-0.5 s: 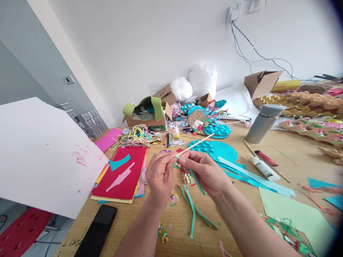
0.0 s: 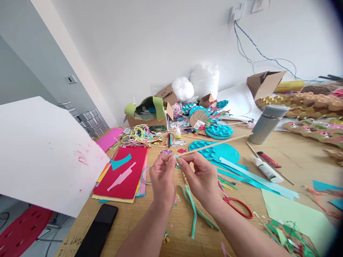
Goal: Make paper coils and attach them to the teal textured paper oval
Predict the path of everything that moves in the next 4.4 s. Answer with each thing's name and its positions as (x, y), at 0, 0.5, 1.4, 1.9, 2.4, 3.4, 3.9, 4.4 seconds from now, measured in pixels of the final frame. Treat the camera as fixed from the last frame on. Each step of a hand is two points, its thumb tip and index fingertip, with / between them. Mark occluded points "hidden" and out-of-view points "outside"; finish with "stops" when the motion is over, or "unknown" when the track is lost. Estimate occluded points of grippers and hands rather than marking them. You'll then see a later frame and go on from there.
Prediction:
wooden skewer stick: (209, 146) (208, 146) (227, 153) (209, 151) (218, 153) (206, 144) stops
mint green craft strip: (177, 158) (175, 157) (175, 159) (173, 158) (173, 157) (192, 170) (196, 175) (178, 159)
left hand: (174, 156)/(175, 160) (172, 156)/(173, 160) (172, 155)/(170, 166) (170, 153)/(170, 164) (172, 153)/(170, 165) (175, 159)/(179, 155) (175, 159)/(179, 159) (176, 159)/(177, 167)

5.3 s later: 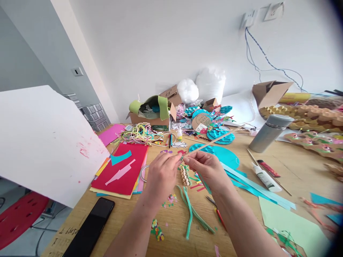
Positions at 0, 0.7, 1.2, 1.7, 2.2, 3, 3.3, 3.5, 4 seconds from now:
wooden skewer stick: (208, 143) (209, 145) (202, 147) (213, 145) (209, 146) (207, 148) (208, 146) (209, 147) (207, 146)
mint green craft strip: (183, 158) (183, 162) (180, 165) (182, 162) (184, 161) (184, 167) (184, 163) (185, 161) (186, 160)
left hand: (179, 161)/(186, 156) (183, 162)/(183, 169) (180, 165)/(178, 174) (185, 165)/(182, 156) (181, 164)/(184, 163) (186, 168)/(185, 178) (188, 167)/(186, 162) (183, 164)/(186, 161) (183, 163)/(185, 164)
right hand: (183, 158)/(184, 162) (186, 162)/(186, 167) (184, 164)/(183, 170) (186, 161)/(186, 167) (186, 161)/(186, 166) (186, 165)/(187, 171) (186, 161)/(188, 167) (186, 159)/(187, 166) (188, 161)/(189, 168)

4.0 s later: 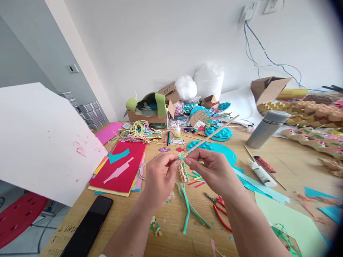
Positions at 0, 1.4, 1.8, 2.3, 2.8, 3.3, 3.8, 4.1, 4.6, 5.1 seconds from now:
wooden skewer stick: (203, 143) (196, 141) (203, 144) (206, 148) (207, 145) (198, 139) (201, 143) (200, 144) (200, 147) (194, 142)
mint green craft strip: (182, 158) (184, 156) (183, 161) (183, 169) (184, 163) (184, 156) (186, 162) (186, 165) (187, 166) (184, 156)
left hand: (179, 161)/(181, 161) (176, 159)/(179, 156) (181, 164)/(182, 168) (178, 173)/(179, 174) (187, 168)/(186, 165) (178, 162)/(180, 157) (186, 166)/(188, 173) (185, 169)/(193, 177) (186, 170)/(194, 177) (180, 161)/(183, 157)
right hand: (184, 158)/(186, 166) (182, 158)/(183, 161) (186, 160)/(188, 167) (185, 170)/(188, 175) (187, 162)/(186, 167) (187, 158)/(184, 159) (190, 159)/(189, 163) (191, 161)/(192, 167) (189, 163)/(189, 168) (187, 157)/(185, 156)

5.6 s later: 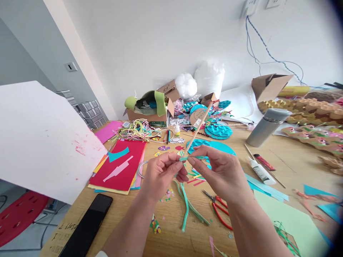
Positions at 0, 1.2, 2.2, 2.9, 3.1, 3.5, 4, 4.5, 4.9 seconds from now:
wooden skewer stick: (192, 141) (194, 143) (196, 146) (190, 142) (192, 143) (193, 149) (190, 147) (190, 150) (187, 148)
left hand: (184, 162)/(186, 164) (181, 161)/(183, 156) (186, 166)/(191, 172) (183, 160)/(183, 156) (185, 160)/(186, 159) (187, 164)/(188, 170) (186, 157)/(184, 165) (186, 160)/(187, 169) (185, 158)/(186, 167)

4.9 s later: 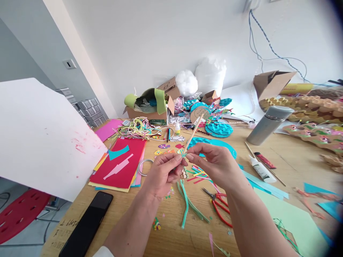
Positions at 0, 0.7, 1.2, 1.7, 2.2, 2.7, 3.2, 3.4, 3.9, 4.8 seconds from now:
mint green craft strip: (183, 156) (184, 155) (185, 156) (184, 154) (185, 156) (184, 156) (183, 157) (181, 166) (177, 170) (179, 170)
right hand: (186, 155)/(186, 159) (186, 152)/(188, 156) (184, 153)/(186, 160) (183, 150)/(184, 157) (183, 149)/(186, 159) (183, 147)/(187, 159) (182, 147)/(188, 157) (184, 146)/(190, 155) (182, 148)/(187, 158) (180, 148)/(188, 157)

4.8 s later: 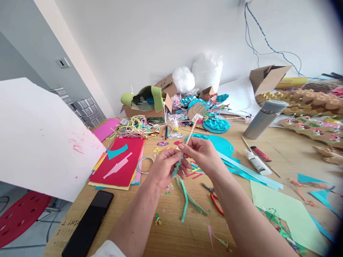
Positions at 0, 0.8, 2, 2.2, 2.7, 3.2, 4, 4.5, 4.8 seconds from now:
wooden skewer stick: (186, 143) (208, 132) (198, 137) (218, 133) (219, 168) (209, 161) stops
mint green craft strip: (177, 166) (184, 152) (182, 155) (181, 157) (173, 153) (162, 145) (161, 143) (162, 141) (163, 140)
left hand: (186, 151)/(187, 157) (185, 156)/(181, 154) (187, 157)/(182, 161) (186, 157)/(181, 161) (177, 150)/(175, 143) (165, 142)/(158, 139) (170, 143)/(169, 146) (173, 144)/(171, 149) (173, 145)/(171, 150)
right hand: (177, 144)/(186, 153) (200, 129)/(207, 143) (190, 135)/(193, 146) (217, 124)/(219, 138) (211, 157)/(214, 157) (166, 157)/(169, 159) (171, 146)/(173, 153) (169, 147)/(171, 154) (169, 150)/(170, 154)

